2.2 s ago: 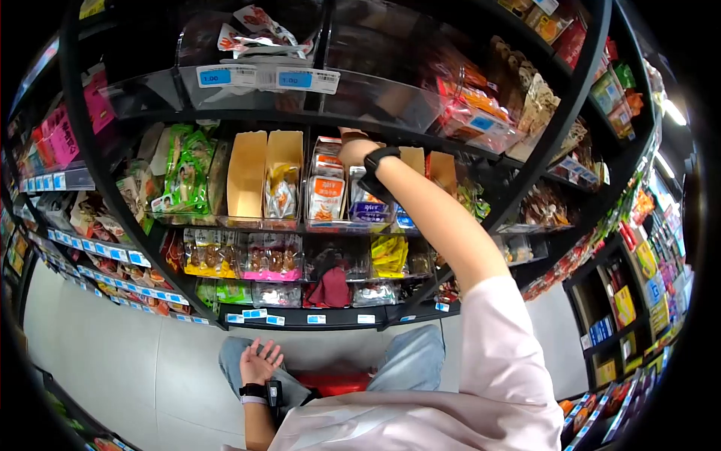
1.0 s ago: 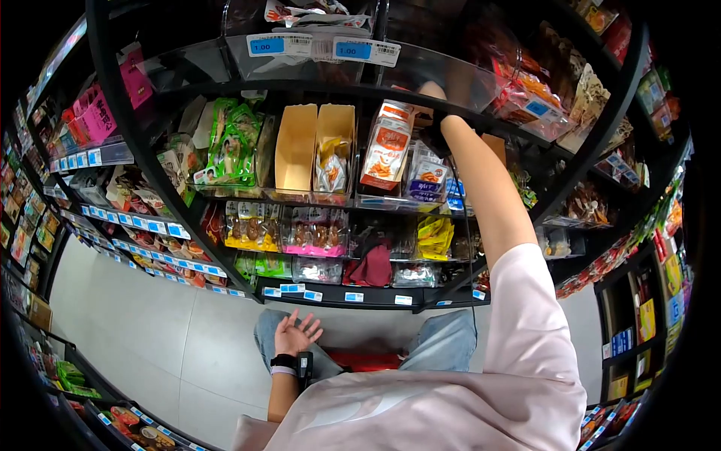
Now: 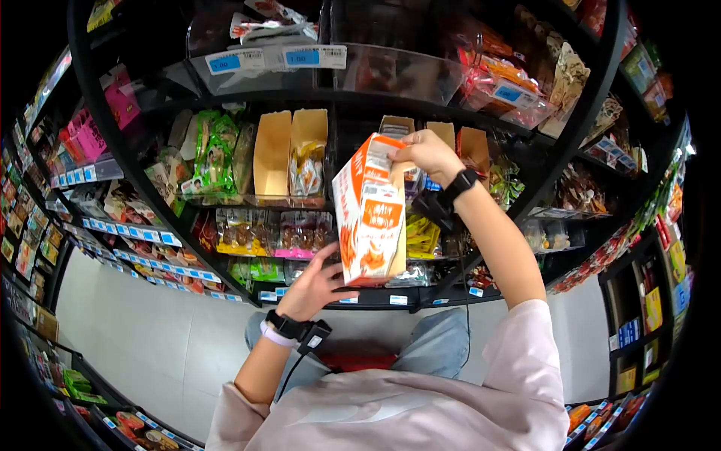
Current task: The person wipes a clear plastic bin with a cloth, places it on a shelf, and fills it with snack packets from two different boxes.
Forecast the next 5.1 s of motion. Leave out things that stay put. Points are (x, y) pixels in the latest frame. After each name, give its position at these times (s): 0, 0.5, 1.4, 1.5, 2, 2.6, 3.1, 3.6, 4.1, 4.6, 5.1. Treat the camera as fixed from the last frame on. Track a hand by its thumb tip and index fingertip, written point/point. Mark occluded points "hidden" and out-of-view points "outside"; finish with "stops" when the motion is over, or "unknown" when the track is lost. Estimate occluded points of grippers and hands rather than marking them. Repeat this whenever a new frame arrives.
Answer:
orange and white snack box: (370, 211) (356, 276) (358, 290) (356, 288) (352, 286) (359, 297) (354, 294) (353, 290) (355, 294) (345, 286) (335, 283)
bunch of orange snack packets: hidden hidden hidden hidden hidden hidden (361, 322) (359, 313) (400, 270) (394, 271) (391, 278)
left hand: (319, 252)/(340, 244) (318, 292)/(353, 281) (312, 303)/(345, 290) (310, 299)/(344, 286) (307, 300)/(342, 288) (314, 310)/(343, 299) (314, 304)/(346, 295) (313, 303)/(347, 293) (315, 307)/(343, 296) (318, 300)/(343, 288) (308, 301)/(334, 287)
right hand: (389, 152)/(389, 151) (390, 300)/(392, 267) (383, 328)/(393, 310) (384, 331)/(393, 315) (376, 339)/(380, 322) (373, 334)/(375, 306) (373, 339)/(376, 321) (375, 322)/(375, 305) (428, 279)/(431, 268) (420, 271)/(430, 246) (391, 303)/(383, 275)

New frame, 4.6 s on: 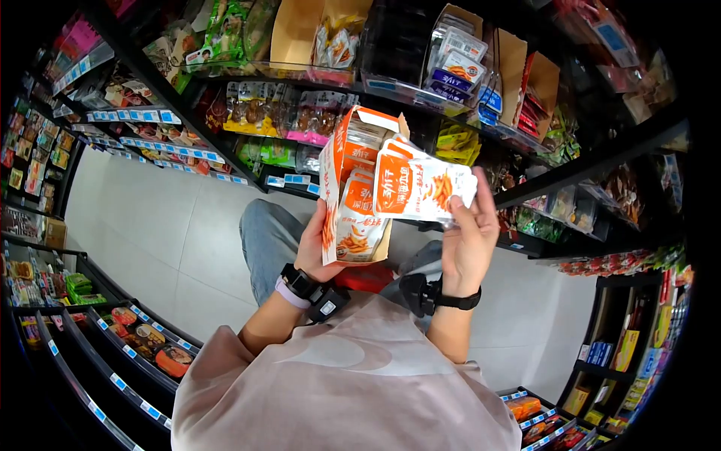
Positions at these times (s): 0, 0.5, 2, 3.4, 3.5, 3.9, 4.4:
orange and white snack box: (358, 187) (346, 181) (356, 190) (361, 208) (361, 209) (362, 201) (362, 196)
bunch of orange snack packets: (424, 185) (419, 193) (372, 231) hidden hidden hidden hidden
left hand: (321, 198)/(355, 189) (309, 198)/(345, 186) (312, 202)/(348, 194) (309, 213)/(343, 203) (310, 212)/(342, 201) (310, 209)/(349, 201) (319, 203)/(353, 198)
right hand: (457, 195)/(475, 169) (410, 226)/(409, 185) (380, 226)/(393, 197) (341, 252)/(375, 185) (338, 251)/(370, 190) (340, 227)/(371, 189) (341, 201)/(378, 184)

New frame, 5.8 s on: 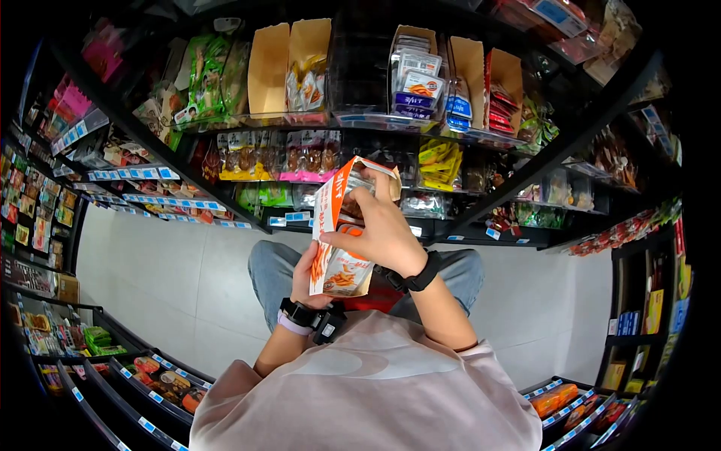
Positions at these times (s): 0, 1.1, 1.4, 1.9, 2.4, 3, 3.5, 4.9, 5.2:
orange and white snack box: (348, 225) (349, 230) (348, 231) (348, 234) (350, 236) (348, 233) (353, 232) (341, 215) (332, 206)
bunch of orange snack packets: hidden hidden hidden (363, 200) (374, 203) (368, 200) (367, 219) (370, 226) (347, 234)
left hand: (310, 239)/(337, 230) (309, 244)/(334, 234) (308, 244)/(334, 234) (302, 245)/(328, 237) (309, 246)/(330, 238) (303, 245)/(329, 235) (311, 242)/(337, 234) (306, 229)/(343, 221) (299, 227)/(334, 215)
right hand: (331, 236)/(350, 196) (334, 245)/(371, 174) (331, 247)/(380, 174) (354, 213)/(376, 181) (373, 222)/(397, 186) (376, 215)/(394, 183) (372, 221)/(375, 206) (388, 252)/(386, 245) (362, 260)/(357, 253)

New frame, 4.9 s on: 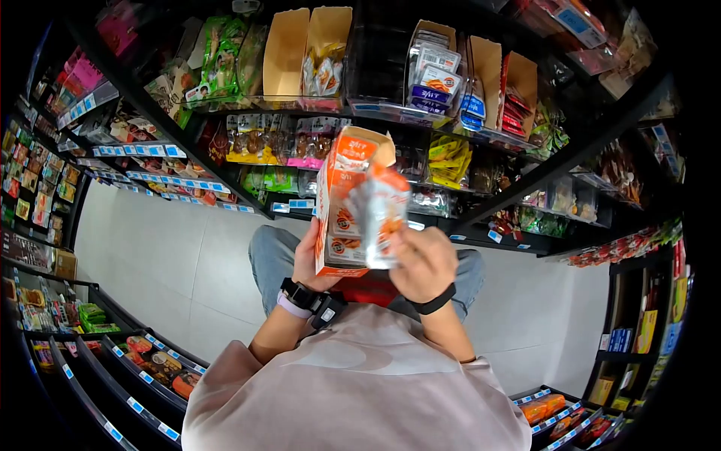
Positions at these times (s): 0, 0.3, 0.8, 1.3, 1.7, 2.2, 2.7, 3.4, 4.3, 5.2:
orange and white snack box: (349, 203) (341, 193) (351, 200) (354, 220) (348, 220) (339, 220) (334, 221) (322, 219) (330, 237) (322, 229)
bunch of orange snack packets: (381, 214) (356, 221) (357, 228) (359, 249) (353, 256) hidden hidden hidden hidden hidden
left hand: (313, 215)/(350, 209) (306, 212)/(342, 202) (307, 219)/(339, 209) (309, 228)/(336, 220) (297, 227)/(331, 219) (285, 229)/(332, 219) (281, 232)/(325, 218) (271, 236)/(311, 213) (283, 247)/(323, 227) (271, 237)/(311, 217)
right hand: (396, 242)/(396, 234) (369, 249)/(365, 241) (370, 262)/(371, 232) (362, 267)/(370, 190) (354, 273)/(364, 222) (352, 293)/(349, 243) (349, 291)/(356, 234) (342, 285)/(340, 244) (352, 289)/(336, 237) (347, 299)/(344, 257)

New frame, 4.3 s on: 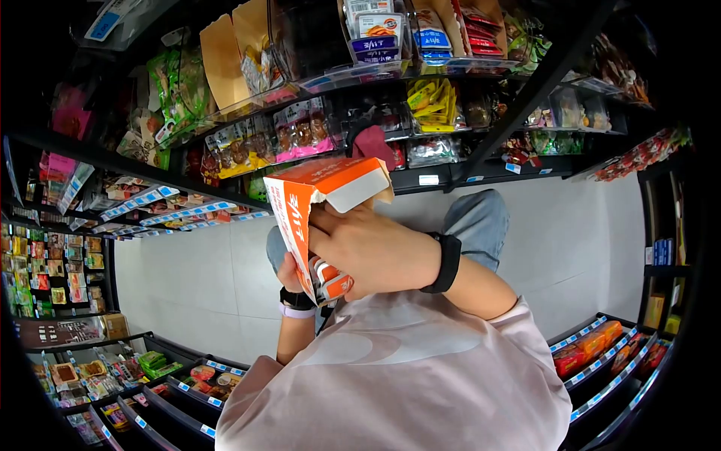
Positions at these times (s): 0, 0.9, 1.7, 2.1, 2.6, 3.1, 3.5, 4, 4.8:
orange and white snack box: (321, 225) (308, 221) (329, 207) (331, 211) (336, 214) (335, 213) (334, 213) (327, 226) (333, 222)
left hand: (276, 251)/(313, 217) (262, 245)/(294, 212) (289, 226)/(313, 210) (290, 225)/(314, 211) (292, 228)/(315, 215) (294, 223)/(319, 212) (292, 223)/(318, 210) (279, 237)/(309, 213) (283, 238)/(312, 220)
right hand: (345, 277)/(309, 230) (342, 289)/(321, 249) (306, 233)/(317, 203) (307, 231)/(309, 202) (310, 232)/(312, 197) (313, 227)/(318, 205) (321, 227)/(329, 206) (321, 263)/(321, 231) (321, 258)/(316, 223)

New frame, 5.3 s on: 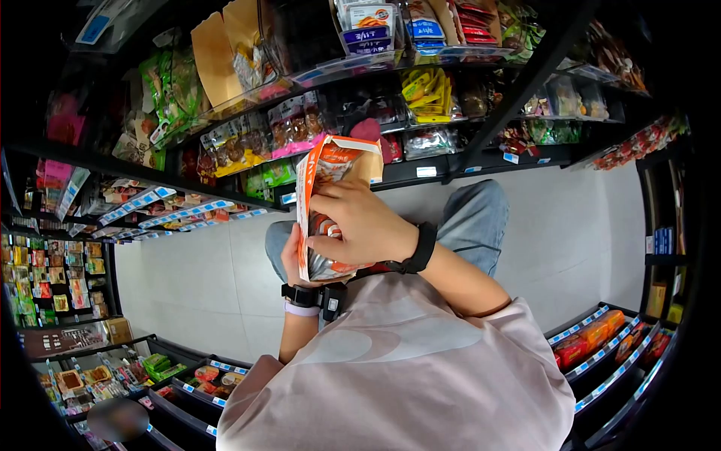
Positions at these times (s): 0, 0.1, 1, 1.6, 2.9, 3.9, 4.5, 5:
orange and white snack box: (336, 209) (336, 206) (350, 208) (357, 213) (346, 196) (336, 179) (341, 181) (348, 189)
few orange snack packets: hidden hidden hidden hidden (370, 152) (335, 212) (341, 225) (341, 234)
left hand: (290, 224)/(316, 208) (292, 223)/(317, 208) (312, 214)/(336, 202) (314, 216)/(341, 207) (314, 209)/(341, 197) (297, 206)/(324, 185) (307, 205)/(332, 187) (307, 212)/(331, 197)
right hand: (319, 236)/(315, 208) (319, 230)/(316, 207) (334, 182)/(351, 196) (353, 177)/(360, 196) (394, 142)/(398, 116) (345, 213)/(341, 157) (328, 229)/(351, 195) (341, 250)/(335, 169)

